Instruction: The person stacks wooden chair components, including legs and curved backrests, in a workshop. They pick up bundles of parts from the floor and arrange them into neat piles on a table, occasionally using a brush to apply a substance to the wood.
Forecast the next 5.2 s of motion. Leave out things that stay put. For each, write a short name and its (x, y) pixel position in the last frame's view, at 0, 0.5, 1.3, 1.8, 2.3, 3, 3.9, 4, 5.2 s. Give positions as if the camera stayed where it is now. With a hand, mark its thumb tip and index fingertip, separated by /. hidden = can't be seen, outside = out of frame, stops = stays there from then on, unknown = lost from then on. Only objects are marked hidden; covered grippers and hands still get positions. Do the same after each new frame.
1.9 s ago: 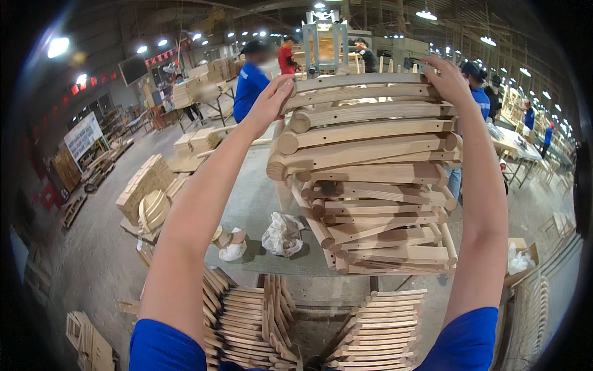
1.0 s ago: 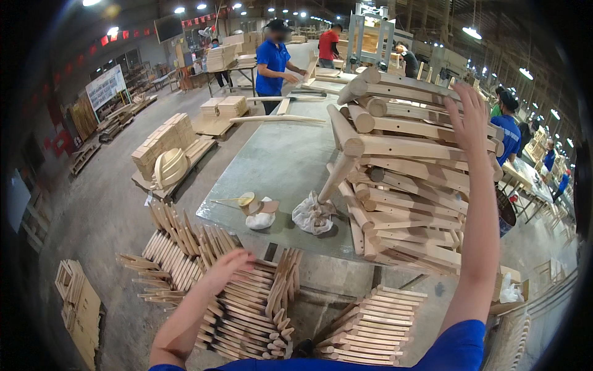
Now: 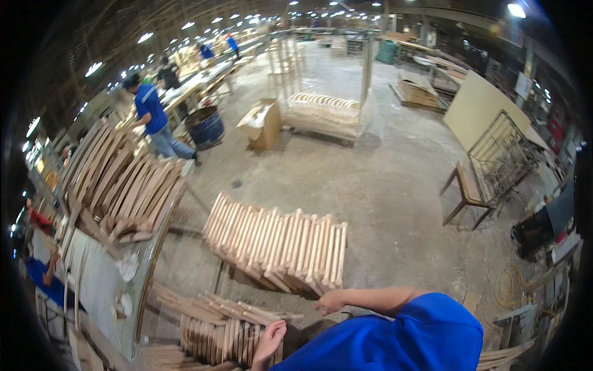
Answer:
left hand: (284, 329)/(284, 324) (423, 269)/(416, 263) (387, 179)/(382, 181) (336, 131)/(332, 134) (317, 170)/(317, 179) (278, 96)/(280, 99) (284, 108)/(286, 111) (285, 107)/(287, 111) (288, 100)/(293, 104)
right hand: (322, 317)/(318, 310) (438, 296)/(437, 292) (433, 230)/(433, 232) (396, 181)/(397, 183) (347, 116)/(347, 117) (320, 105)/(321, 109) (300, 100)/(307, 102) stops

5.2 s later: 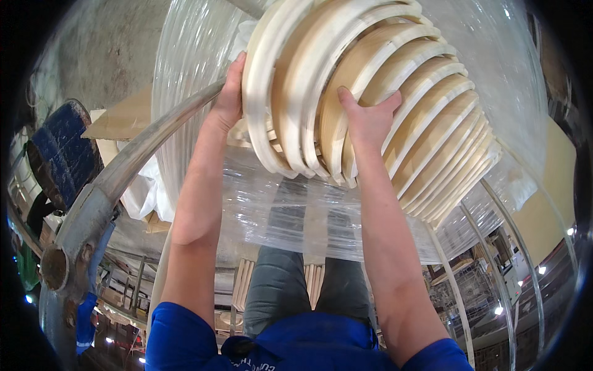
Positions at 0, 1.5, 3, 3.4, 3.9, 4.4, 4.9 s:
bundle of curved wooden backrests: (283, 83) (286, 73) (329, 117) (287, 101) (404, 282) outside outside
small bundle of curved wooden backrests: (357, 70) (370, 74) (389, 81) (364, 78) (483, 156) (301, 339) outside
left hand: (240, 53)/(276, 62) (228, 63)/(272, 65) (272, 127)/(309, 95) (237, 119)/(281, 90) (364, 310)/(380, 208) outside/(363, 362) outside/(274, 365)
right hand: (342, 92)/(393, 91) (335, 95)/(391, 89) (356, 116)/(372, 89) (362, 94)/(362, 92) (448, 212)/(455, 182) (417, 326)/(431, 301) (309, 360)/(300, 352)

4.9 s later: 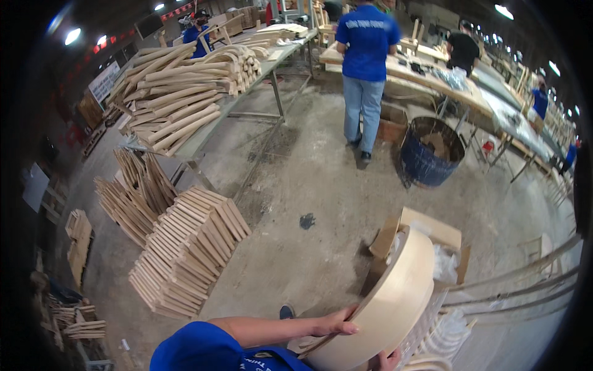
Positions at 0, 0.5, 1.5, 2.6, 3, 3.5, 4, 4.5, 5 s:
bundle of curved wooden backrests: (389, 301) (332, 112) (218, 41) (216, 57) stops
small bundle of curved wooden backrests: (441, 268) (396, 164) (308, 45) (236, 48) (232, 52) stops
left hand: (356, 331)/(368, 308) (314, 134)/(330, 132) (230, 34)/(213, 41) (241, 51)/(230, 48) (278, 54)/(272, 48) (318, 129)/(332, 131) (355, 214)/(365, 218) (435, 298)/(427, 302) (439, 345)/(435, 346)
right hand: (378, 349)/(388, 340) (386, 204)/(392, 197) (319, 53)/(318, 54) (247, 50)/(248, 42) (308, 90)/(309, 83) (324, 170)/(331, 175) (332, 288)/(338, 296) (399, 350)/(402, 362) outside

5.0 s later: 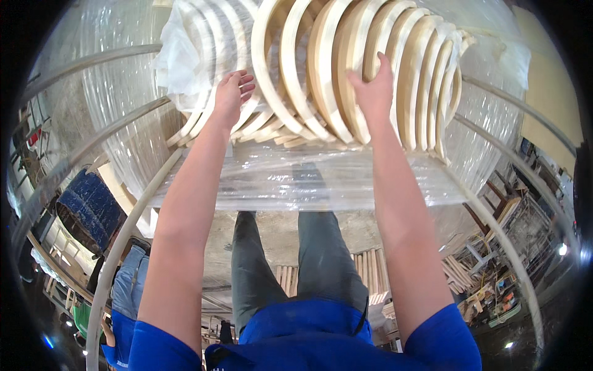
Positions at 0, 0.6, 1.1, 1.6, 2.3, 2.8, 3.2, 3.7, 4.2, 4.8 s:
bundle of curved wooden backrests: (292, 70) (299, 48) (299, 42) (319, 70) (255, 361) (199, 368) outside outside outside outside
small bundle of curved wooden backrests: (352, 65) (358, 56) (372, 49) (396, 73) (301, 338) (174, 344) (172, 365) outside outside outside
left hand: (239, 74)/(247, 72) (262, 59)/(282, 63) (262, 52)/(294, 54) (273, 107)/(324, 97) outside/(271, 347) outside/(201, 367) outside outside outside outside
right hand: (346, 74)/(377, 54) (352, 78)/(363, 71) (362, 79)/(369, 71) (392, 105)/(395, 88) (308, 343)/(304, 336) (197, 347)/(191, 343) (179, 364)/(176, 361) outside outside outside

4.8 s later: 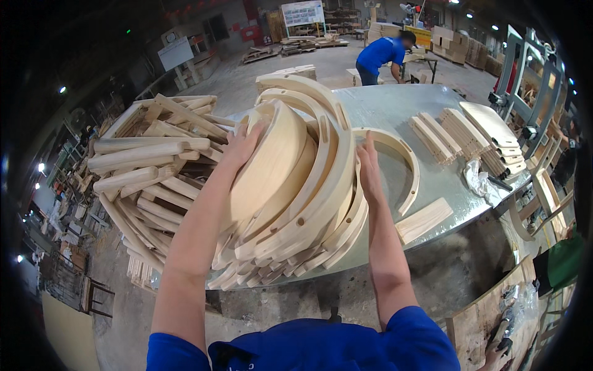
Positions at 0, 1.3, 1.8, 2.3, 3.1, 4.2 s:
left hand: (267, 128)/(245, 123) outside/(321, 367) outside outside outside outside
right hand: (364, 148)/(369, 137) (296, 366)/(308, 365) outside outside outside outside

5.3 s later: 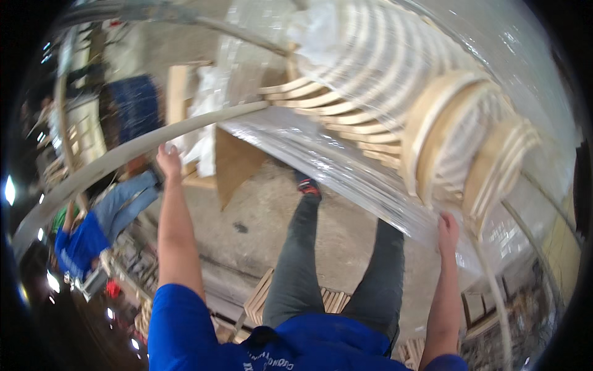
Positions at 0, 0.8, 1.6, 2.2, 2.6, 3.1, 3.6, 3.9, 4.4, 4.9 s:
bundle of curved wooden backrests: (431, 130) (451, 133) (459, 131) (436, 113) (447, 123) (440, 108) (173, 279) (202, 320) (157, 335) (153, 363)
small bundle of curved wooden backrests: (502, 167) (502, 167) (502, 167) (502, 167) (502, 167) (507, 166) (544, 200) (488, 275) (175, 275) (116, 298)
left hand: (173, 145)/(164, 138) (440, 143)/(430, 128) (469, 125)/(467, 132) (451, 116)/(451, 119) (465, 142)/(459, 130) (462, 245)/(448, 178) outside/(221, 356) outside/(215, 351) (172, 361)/(166, 347) outside/(154, 368)
right hand: (441, 218)/(441, 213) (448, 178)/(450, 167) (493, 165)/(504, 164) (483, 159)/(481, 161) (486, 170)/(484, 168) (474, 179)/(487, 175) (539, 231)/(545, 216) (457, 337)/(487, 311) (190, 290)/(190, 273) (113, 292)/(114, 287)

